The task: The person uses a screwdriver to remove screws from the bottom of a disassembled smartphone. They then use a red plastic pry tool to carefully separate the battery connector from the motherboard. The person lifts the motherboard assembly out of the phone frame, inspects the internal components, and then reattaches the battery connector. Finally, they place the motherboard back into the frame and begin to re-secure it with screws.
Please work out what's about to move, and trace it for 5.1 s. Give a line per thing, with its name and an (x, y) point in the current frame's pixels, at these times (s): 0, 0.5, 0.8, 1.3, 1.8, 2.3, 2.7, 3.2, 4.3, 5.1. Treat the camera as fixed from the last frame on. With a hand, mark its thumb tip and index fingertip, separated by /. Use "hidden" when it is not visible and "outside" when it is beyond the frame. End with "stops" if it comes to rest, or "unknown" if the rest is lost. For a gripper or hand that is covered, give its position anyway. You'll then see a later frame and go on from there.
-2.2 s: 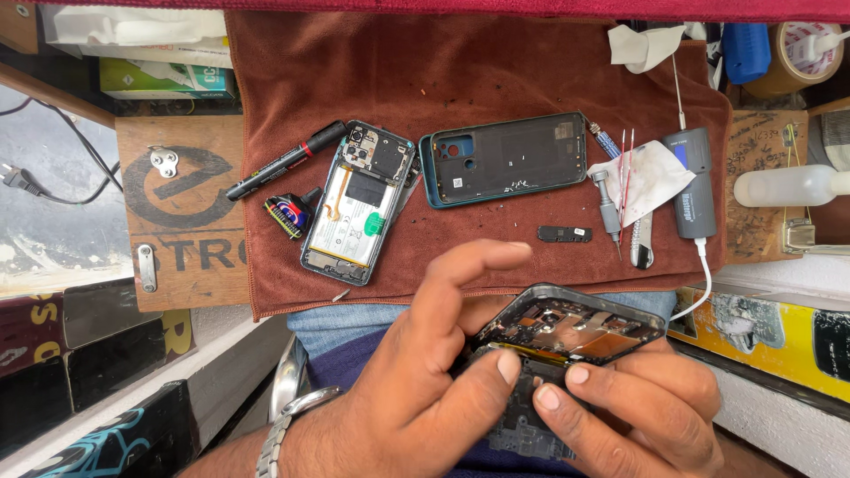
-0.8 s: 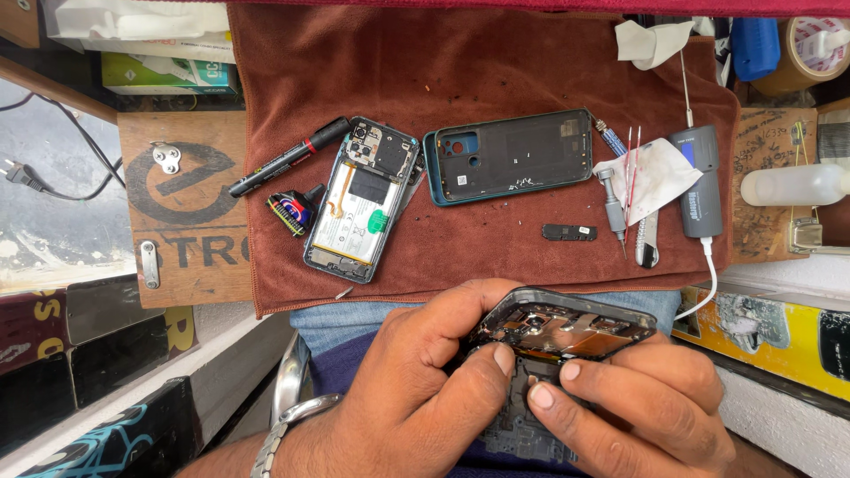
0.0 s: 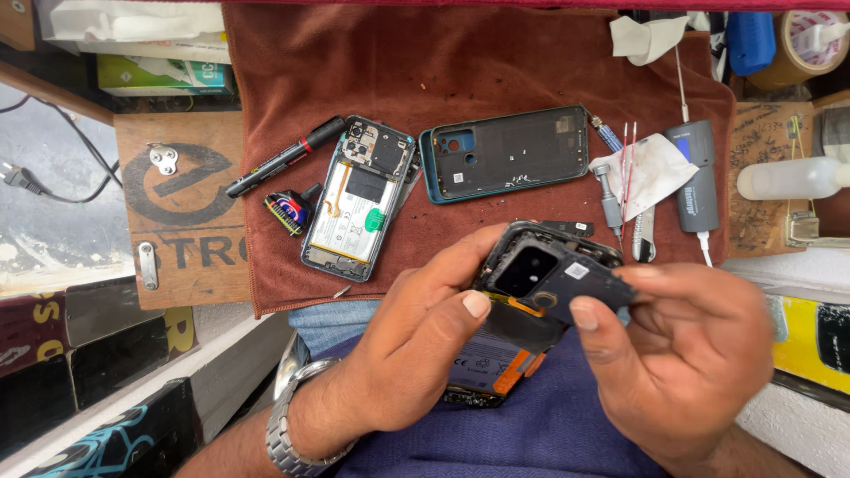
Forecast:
opened smartphone with orange battery tab: (518, 319) (505, 323) (504, 325) (507, 330) (505, 331) (495, 328) (493, 324) (503, 313) (499, 324) (493, 315)
black motherboard cover with camera glass: (558, 279) (536, 272) (534, 272) (528, 282) (522, 283) (512, 277) (512, 269) (527, 256) (520, 272) (518, 247)
left hand: (477, 301)/(527, 235) (485, 276)/(528, 246) (483, 271)/(525, 260) (485, 275)/(512, 274) (483, 269)/(501, 267) (479, 259)/(504, 258) (482, 255)/(501, 259) (488, 261)/(517, 231) (469, 251)/(507, 247) (496, 260)/(505, 223)
right hand: (591, 314)/(635, 273) (538, 316)/(562, 262) (533, 324)/(565, 264) (572, 277)/(560, 246) (579, 279)/(548, 258) (558, 284)/(527, 258) (542, 293)/(522, 272) (561, 278)/(533, 254) (550, 306)/(530, 278) (547, 273)/(524, 250)

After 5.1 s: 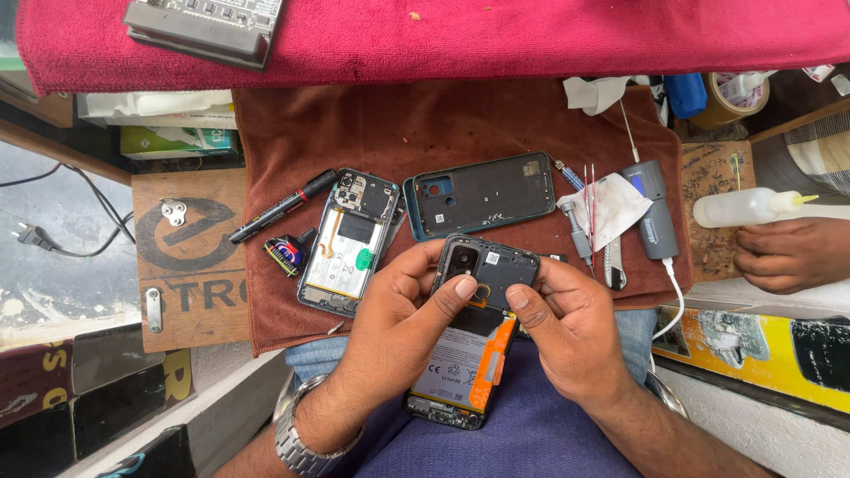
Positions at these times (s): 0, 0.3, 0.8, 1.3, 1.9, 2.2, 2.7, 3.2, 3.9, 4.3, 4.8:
opened smartphone with orange battery tab: (471, 335) (469, 329) (445, 292) (464, 313) (480, 335) (478, 334) (463, 302) (464, 297) (457, 254) (452, 247) (448, 247)
black motherboard cover with camera glass: (489, 272) (481, 266) (423, 229) hidden hidden hidden hidden (427, 281) hidden hidden hidden
left hand: (469, 283)/(477, 252) (462, 276)/(468, 246) (418, 249)/(406, 223) (439, 281)/(431, 234) (449, 296)/(447, 282) (451, 297)/(449, 285) (444, 287)/(438, 254) (386, 301)/(407, 241) (389, 227)/(451, 206) (375, 231)/(441, 199) (371, 232)/(435, 197)
right hand: (516, 293)/(496, 275) (510, 294)/(491, 265) (482, 308)/(496, 234) (488, 349)/(442, 297) (485, 318)/(463, 251) (478, 327)/(465, 263) (476, 328)/(453, 295) (470, 348)/(480, 278) (481, 277)/(454, 266) (489, 269)/(454, 268) (494, 258)/(451, 274)

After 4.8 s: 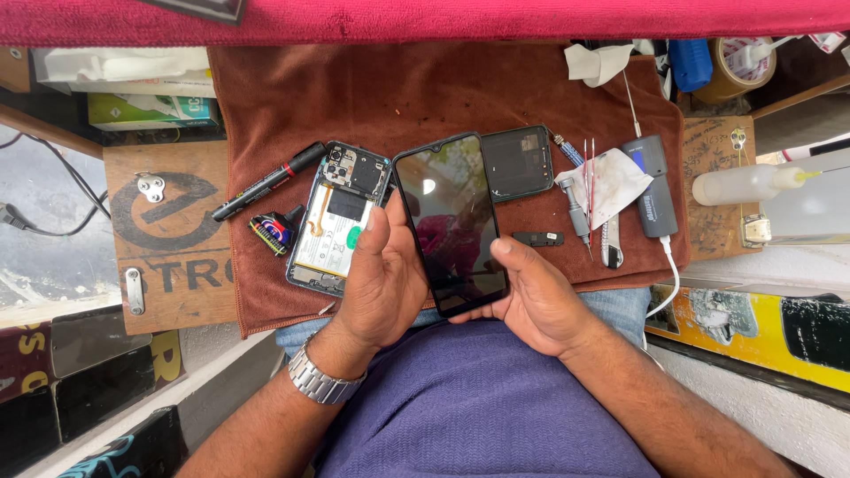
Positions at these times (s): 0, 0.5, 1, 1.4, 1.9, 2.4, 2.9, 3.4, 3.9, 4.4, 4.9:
opened smartphone with orange battery tab: (450, 226) (447, 225) (445, 221) (447, 222) (401, 236) (422, 232) (401, 211) (473, 232) (453, 248) (464, 253) (473, 255)
black motherboard cover with camera glass: hidden hidden hidden hidden (386, 168) (393, 190) (352, 185) (438, 224) hidden hidden hidden
small black speaker cover: (537, 239) (537, 239) (537, 239) (537, 239) (553, 239) (564, 238) (518, 242) (598, 193) (575, 228) (525, 253) (525, 256)
left hand: (369, 210)/(436, 171) (364, 203)/(434, 166) (363, 203)/(431, 167) (382, 199)/(429, 171) (398, 217)/(433, 172) (414, 233)/(428, 180) (357, 201)/(380, 155) (463, 257)/(435, 167) (435, 286)/(428, 208) (473, 293)/(476, 224) (490, 292)/(490, 219)
right hand: (498, 237)/(451, 254) (492, 289)/(456, 243) (481, 272)/(457, 252) (494, 270)/(460, 250) (499, 267)/(489, 251) (555, 243)/(560, 232) (500, 241)/(500, 232) (599, 208)/(595, 189) (589, 225)/(596, 198) (522, 244)/(515, 223) (514, 256)/(510, 228)

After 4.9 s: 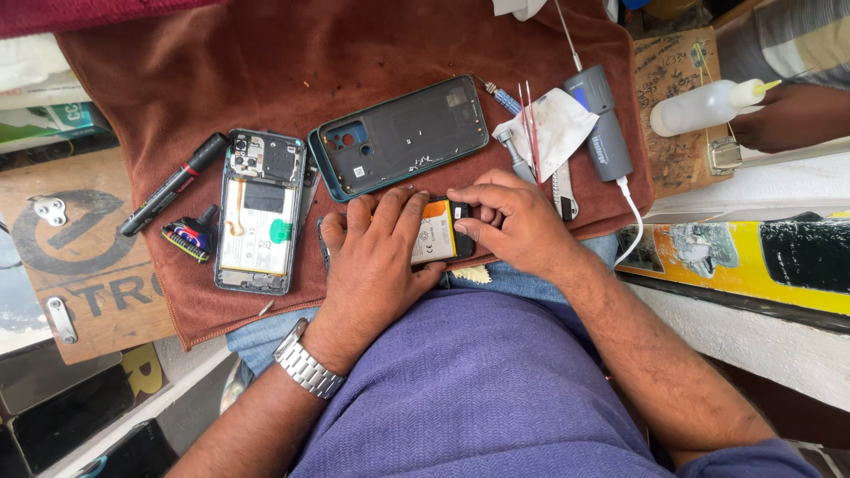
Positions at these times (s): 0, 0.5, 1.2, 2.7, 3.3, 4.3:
opened smartphone with orange battery tab: (414, 234) (420, 231) (421, 226) (439, 228) (438, 231) (419, 232)
silver precision screwdriver: (517, 161) (517, 161) (517, 161) (520, 174) (507, 185) (456, 185)
left hand: (438, 270)/(421, 194) (434, 251)/(420, 192) (434, 253)/(418, 188) (449, 196)/(445, 191) (450, 202)/(439, 196) (402, 189)/(409, 148)
right hand: (460, 227)/(450, 199) (461, 202)/(443, 196) (462, 192)/(448, 186) (504, 180)/(542, 152) (493, 197)/(518, 163) (462, 182)/(441, 154)

